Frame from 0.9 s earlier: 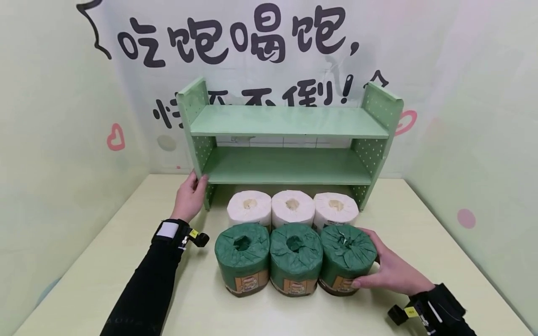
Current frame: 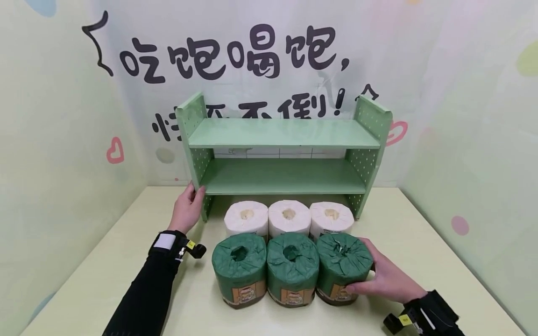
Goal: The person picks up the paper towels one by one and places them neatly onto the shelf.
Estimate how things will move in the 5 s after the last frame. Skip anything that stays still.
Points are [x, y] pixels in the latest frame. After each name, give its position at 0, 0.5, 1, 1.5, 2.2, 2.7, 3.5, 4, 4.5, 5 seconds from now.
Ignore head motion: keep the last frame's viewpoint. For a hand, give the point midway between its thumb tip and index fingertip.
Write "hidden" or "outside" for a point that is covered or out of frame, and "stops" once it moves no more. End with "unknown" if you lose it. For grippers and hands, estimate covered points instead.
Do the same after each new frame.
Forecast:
green-wrapped paper roll: [343, 269] [343, 267] [345, 269] [350, 263] [357, 226] [348, 190] [342, 176] [338, 171] [337, 168] [336, 167]
right hand: [339, 262] [339, 262] [342, 261] [348, 254] [358, 218] [348, 181] [346, 170] [343, 165] stops

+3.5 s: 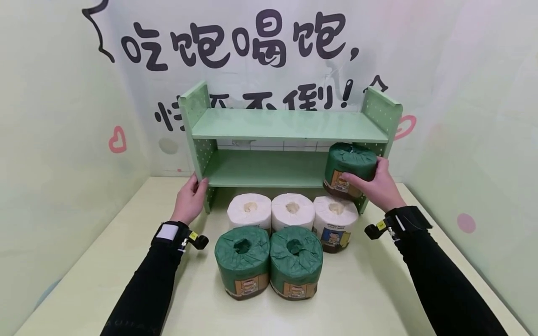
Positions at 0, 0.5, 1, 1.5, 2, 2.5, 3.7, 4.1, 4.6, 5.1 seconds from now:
green-wrapped paper roll: [349, 171] [345, 166] [343, 163] stops
right hand: [352, 165] [349, 160] [348, 157] [347, 156] [344, 158] [349, 162] [310, 234] [300, 251] [293, 256] [293, 257]

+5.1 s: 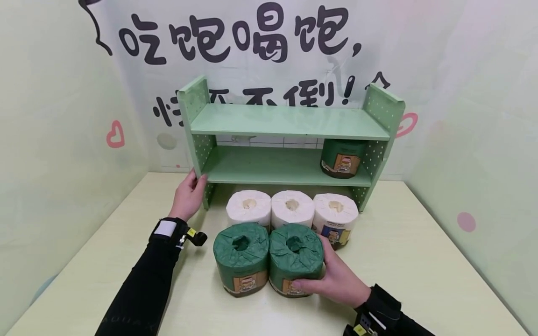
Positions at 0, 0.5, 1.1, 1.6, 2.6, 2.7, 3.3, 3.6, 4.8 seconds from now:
green-wrapped paper roll: [296, 260] [298, 262] [301, 262] [304, 259] [308, 195] [307, 189] [303, 170] [302, 167] [297, 158]
right hand: [292, 255] [293, 257] [298, 255] [302, 250] [308, 187] [306, 182] [303, 161] [306, 158] [302, 149]

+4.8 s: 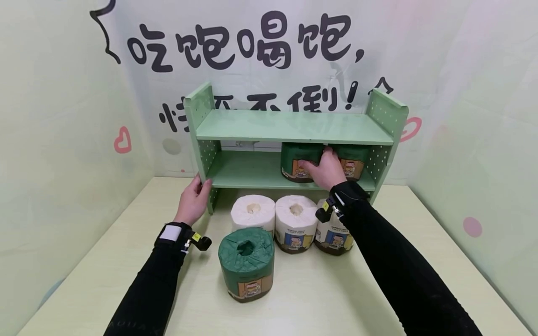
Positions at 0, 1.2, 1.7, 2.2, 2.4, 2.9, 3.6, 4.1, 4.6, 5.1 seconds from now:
right hand: [305, 154] [302, 170] [291, 195] [271, 221] [263, 230] [253, 247] [247, 257] stops

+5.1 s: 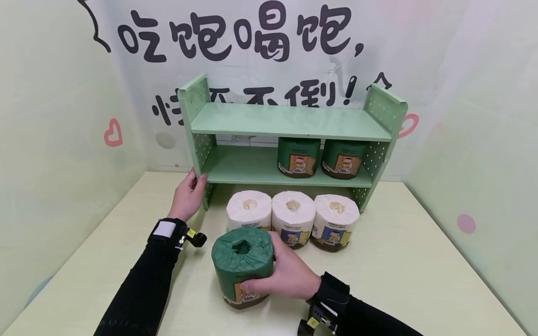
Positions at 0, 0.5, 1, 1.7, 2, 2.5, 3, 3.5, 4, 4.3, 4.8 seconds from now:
green-wrapped paper roll: [243, 267] [246, 263] [253, 247] [248, 192] [249, 178] [250, 168] [246, 162] [244, 159] stops
right hand: [241, 257] [244, 250] [250, 235] [248, 181] [250, 167] [253, 159] [249, 155] [250, 150] [247, 148] [247, 147] [249, 154]

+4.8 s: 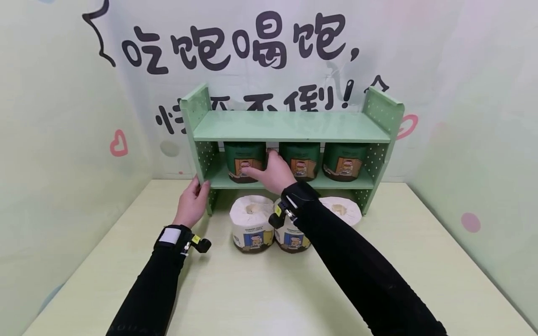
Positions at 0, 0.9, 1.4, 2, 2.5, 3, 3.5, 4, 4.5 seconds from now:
left hand: [200, 176] [202, 181] [229, 197] [236, 206] [238, 211] [240, 215] [240, 217] [243, 218] [231, 207]
right hand: [250, 158] [281, 163] [343, 156] [375, 165] [363, 179] stops

